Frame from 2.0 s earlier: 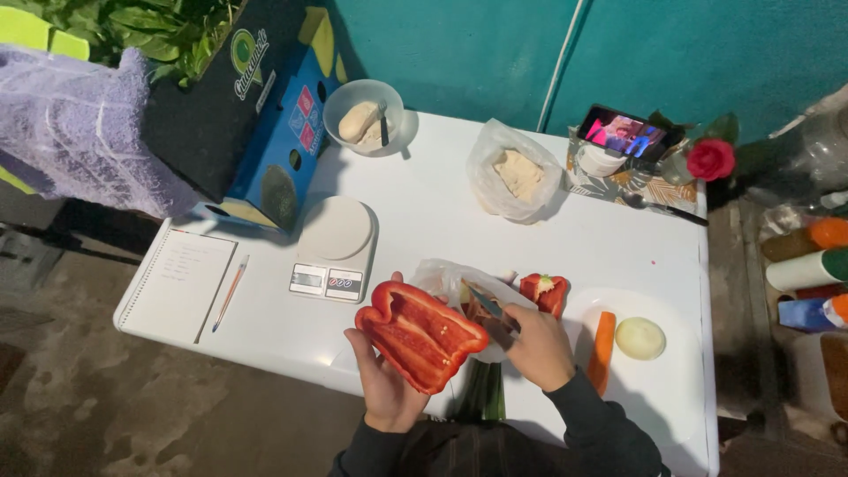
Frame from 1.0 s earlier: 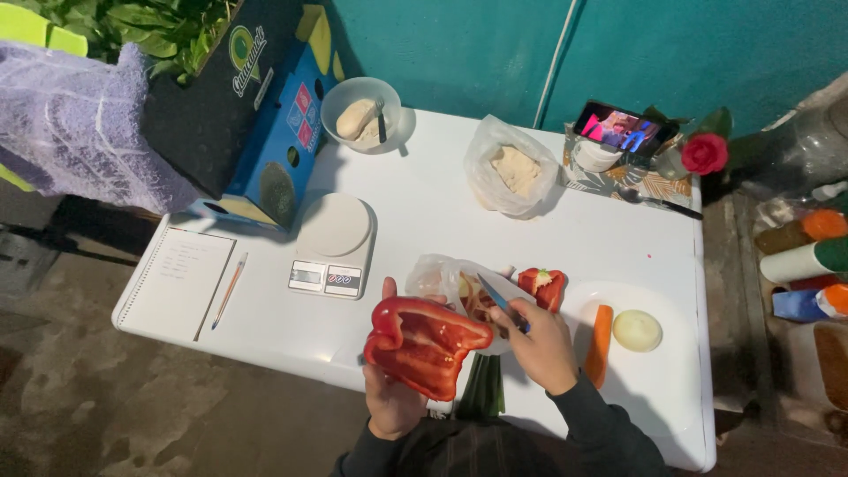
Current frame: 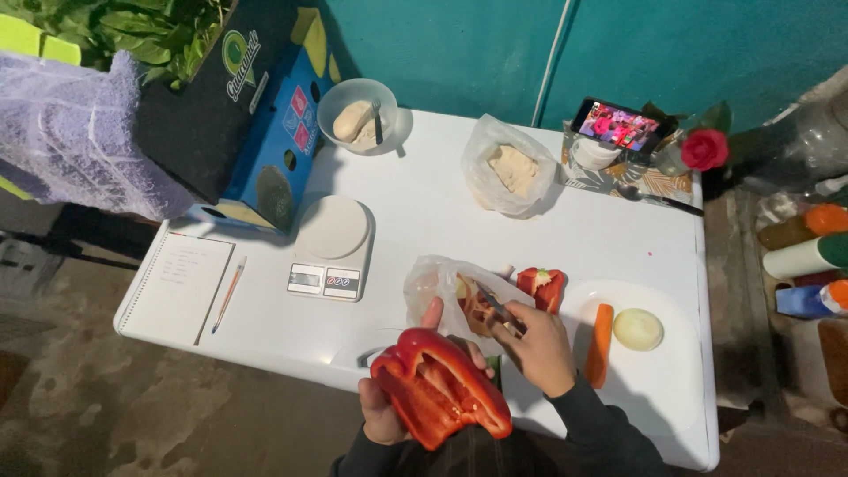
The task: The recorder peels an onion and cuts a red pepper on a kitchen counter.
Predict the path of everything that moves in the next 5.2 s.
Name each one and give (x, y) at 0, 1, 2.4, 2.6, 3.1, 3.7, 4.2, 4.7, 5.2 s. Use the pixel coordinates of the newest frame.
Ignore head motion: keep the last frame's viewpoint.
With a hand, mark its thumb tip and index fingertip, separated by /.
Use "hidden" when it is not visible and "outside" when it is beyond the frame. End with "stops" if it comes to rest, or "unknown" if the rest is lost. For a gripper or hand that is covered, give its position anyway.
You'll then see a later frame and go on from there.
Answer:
red bell pepper half: (440, 388) (462, 352) (567, 336) (572, 331) (553, 328) (543, 334) (598, 331) (625, 320) (586, 320)
blue-handled knife: (506, 315) (529, 396) (605, 381) (611, 380) (598, 376) (598, 372) (651, 386) (660, 348) (623, 347)
left hand: (356, 379)/(439, 303) (391, 350)/(430, 296) (454, 349)/(457, 319) (481, 379)/(493, 351) (469, 378)/(497, 362) (459, 362)/(483, 353) (465, 326)/(473, 323) (447, 315)/(453, 316) (456, 322)/(460, 321)
right hand: (492, 323)/(497, 315) (503, 331)/(482, 345) (608, 347)/(587, 342) (614, 343)/(593, 341) (595, 340)/(571, 337) (587, 345)/(571, 351) (636, 350)/(624, 353) (654, 338)/(646, 343) (609, 337)/(621, 348)

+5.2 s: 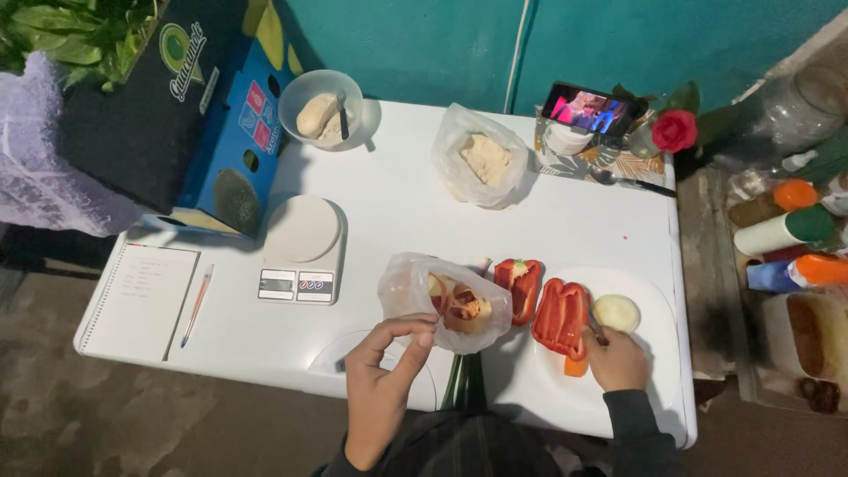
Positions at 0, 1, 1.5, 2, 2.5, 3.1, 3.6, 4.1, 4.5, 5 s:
red bell pepper half: (562, 317) (542, 331) stops
red bell pepper half with stem: (518, 286) (518, 286) (518, 286) (518, 286) (518, 286) (518, 286) (515, 289) (520, 276) (520, 260) (385, 305)
blue-handled knife: (600, 338) (510, 291) (512, 275) (504, 316) (512, 298) (456, 301) (541, 251) (555, 243) (609, 249) (492, 255)
plastic bag of vegetable scraps: (447, 301) (443, 308) (428, 318) (435, 325) (436, 324) (428, 316) (431, 312) (428, 302) (435, 324) (435, 324)
left hand: (426, 336)/(431, 334) (434, 324)/(429, 278) (395, 344)/(374, 284) (392, 347)/(381, 289) (391, 327)/(392, 303) (402, 324)/(410, 287) (428, 330)/(429, 295) (431, 326)/(433, 296) (430, 321)/(412, 272) (373, 289)/(407, 272)
right hand: (586, 329)/(599, 339) (492, 305)/(504, 307) (488, 286)/(491, 287) (498, 283)/(484, 289) (487, 294)/(482, 289) (465, 316)/(462, 278) (532, 276)/(540, 255) (540, 267)/(546, 253) (560, 244)/(558, 216) (499, 253)/(477, 267)

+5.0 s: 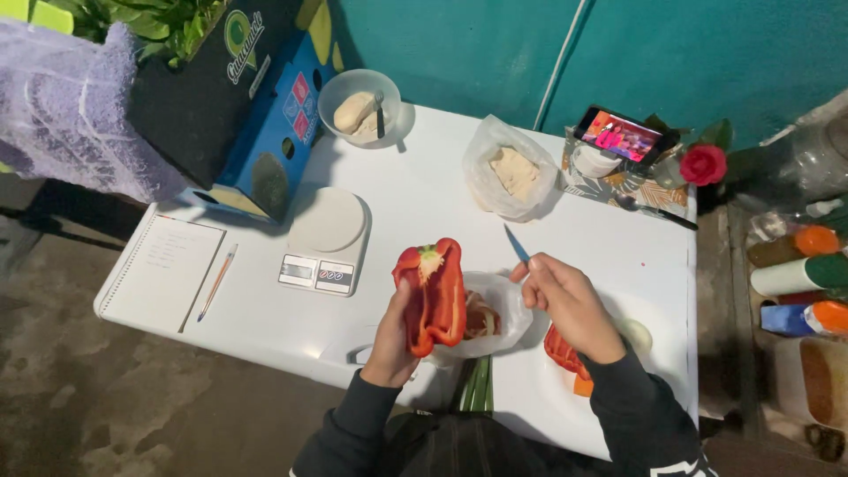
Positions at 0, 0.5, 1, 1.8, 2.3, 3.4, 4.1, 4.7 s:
red bell pepper half with stem: (432, 294) (450, 290) (457, 288) (445, 283) (442, 291) (405, 287) (434, 295) (470, 331)
blue-handled knife: (529, 262) (512, 282) (508, 304) (502, 316) (489, 315) (498, 331) (507, 321) (516, 283)
left hand: (409, 282)/(441, 270) (412, 269)/(456, 266) (421, 264)/(463, 261) (403, 273)/(442, 255) (406, 299)/(433, 269) (372, 300)/(391, 267) (395, 308)/(411, 273) (404, 285)/(449, 297)
right hand: (537, 261)/(512, 273) (468, 313)/(511, 285) (464, 330)/(514, 318) (458, 337)/(488, 333) (460, 326)/(466, 333) (486, 328)/(509, 365) (487, 319)/(477, 307) (497, 292)/(497, 306)

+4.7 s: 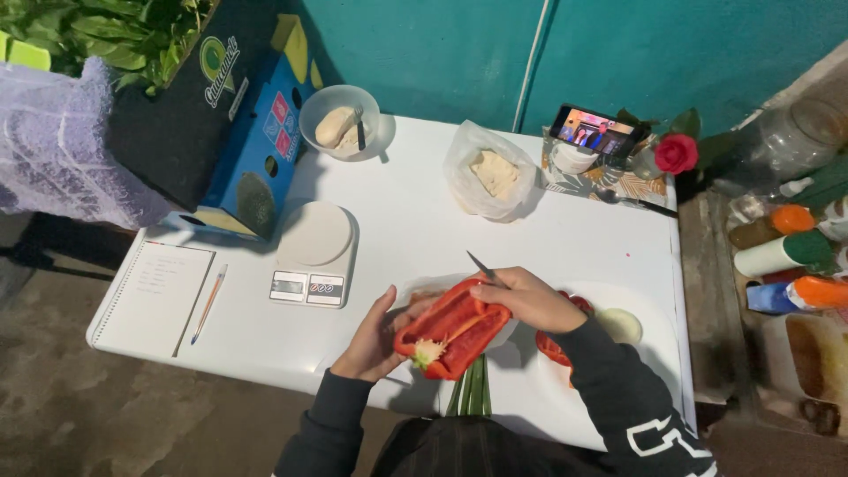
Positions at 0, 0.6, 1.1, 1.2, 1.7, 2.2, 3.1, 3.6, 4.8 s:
red bell pepper half with stem: (453, 329) (388, 313) (388, 313) (393, 312) (401, 303) (423, 302) (423, 298) (420, 295) (417, 294)
blue-handled knife: (494, 278) (494, 313) (502, 318) (503, 319) (486, 299) (468, 321) (459, 318) (462, 333) (455, 338)
left hand: (386, 289)/(432, 298) (350, 310)/(380, 297) (349, 312)/(378, 297) (353, 310)/(383, 296) (370, 305)/(398, 284) (404, 312)/(420, 288) (410, 315)/(426, 293) (406, 315)/(429, 295) (405, 318)/(411, 288)
right hand: (477, 289)/(479, 303) (470, 311)/(494, 310) (480, 316)/(475, 300) (482, 317)/(473, 304) (476, 313)/(492, 315) (418, 367)/(476, 308) (421, 341)/(462, 301) (425, 344)/(433, 336) (428, 334)/(452, 357)

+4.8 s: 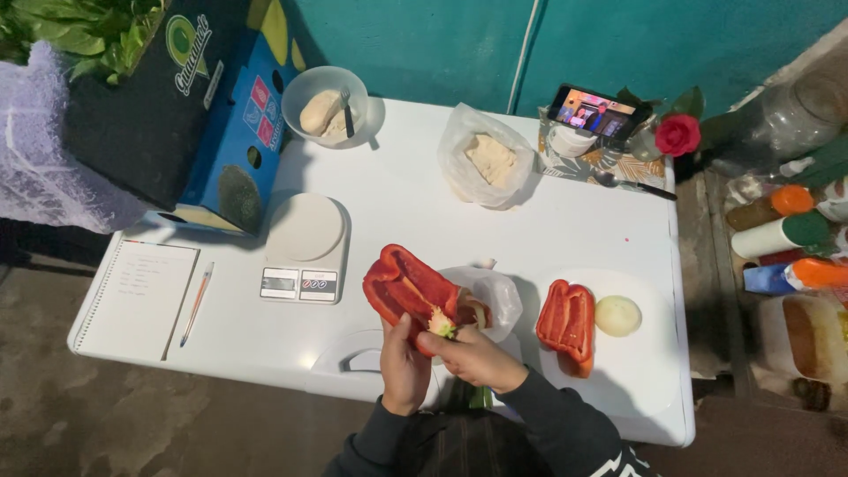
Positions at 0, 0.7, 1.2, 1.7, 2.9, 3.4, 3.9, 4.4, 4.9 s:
red bell pepper half with stem: (412, 291) (391, 288) (370, 290) (411, 294) (448, 310) (439, 299) (451, 298) (450, 335) (434, 307)
blue-handled knife: (453, 337) (462, 332) (482, 367) (493, 301) (519, 256) (487, 311) (498, 314) (481, 294) (495, 320)
left hand: (401, 318)/(406, 285) (390, 306)/(366, 276) (367, 308)/(344, 274) (387, 306)/(393, 273) (406, 312)/(424, 291) (400, 311)/(411, 283) (423, 331)/(418, 291) (426, 325)/(440, 304) (403, 317)/(418, 280)
right hand: (425, 334)/(451, 356) (447, 315)/(454, 345) (485, 288)/(476, 339) (476, 301)/(481, 317) (489, 270)/(494, 250) (493, 322)/(487, 291) (468, 318)/(471, 289) (464, 321)/(445, 288) (482, 321)/(493, 325)

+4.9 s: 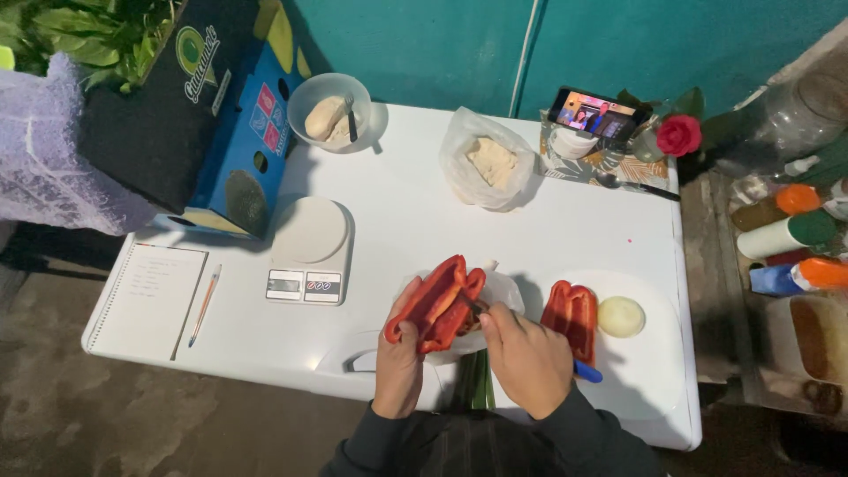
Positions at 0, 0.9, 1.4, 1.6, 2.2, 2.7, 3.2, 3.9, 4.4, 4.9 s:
red bell pepper half with stem: (437, 306) (440, 303) (444, 302) (442, 302) (445, 298) (446, 299) (455, 302) (442, 299) (376, 294) (362, 300)
blue-handled knife: (497, 319) (485, 312) (479, 321) (487, 316) (498, 330) (493, 336) (486, 326) (471, 318) (478, 314) (496, 307)
left hand: (406, 315)/(421, 280) (404, 317)/(426, 282) (413, 317)/(435, 283) (409, 317)/(430, 281) (418, 310)/(435, 277) (415, 312)/(435, 276) (429, 319)/(447, 279) (431, 330)/(431, 275) (354, 321)/(358, 277) (312, 329)/(338, 286)
right hand: (484, 320)/(495, 324) (482, 310)/(480, 320) (441, 323)/(472, 335) (446, 318)/(476, 320) (466, 314)/(471, 315) (456, 320)/(463, 327) (462, 321)/(458, 341) (447, 326)/(441, 324) (467, 317)/(503, 346) (454, 303)/(473, 304)

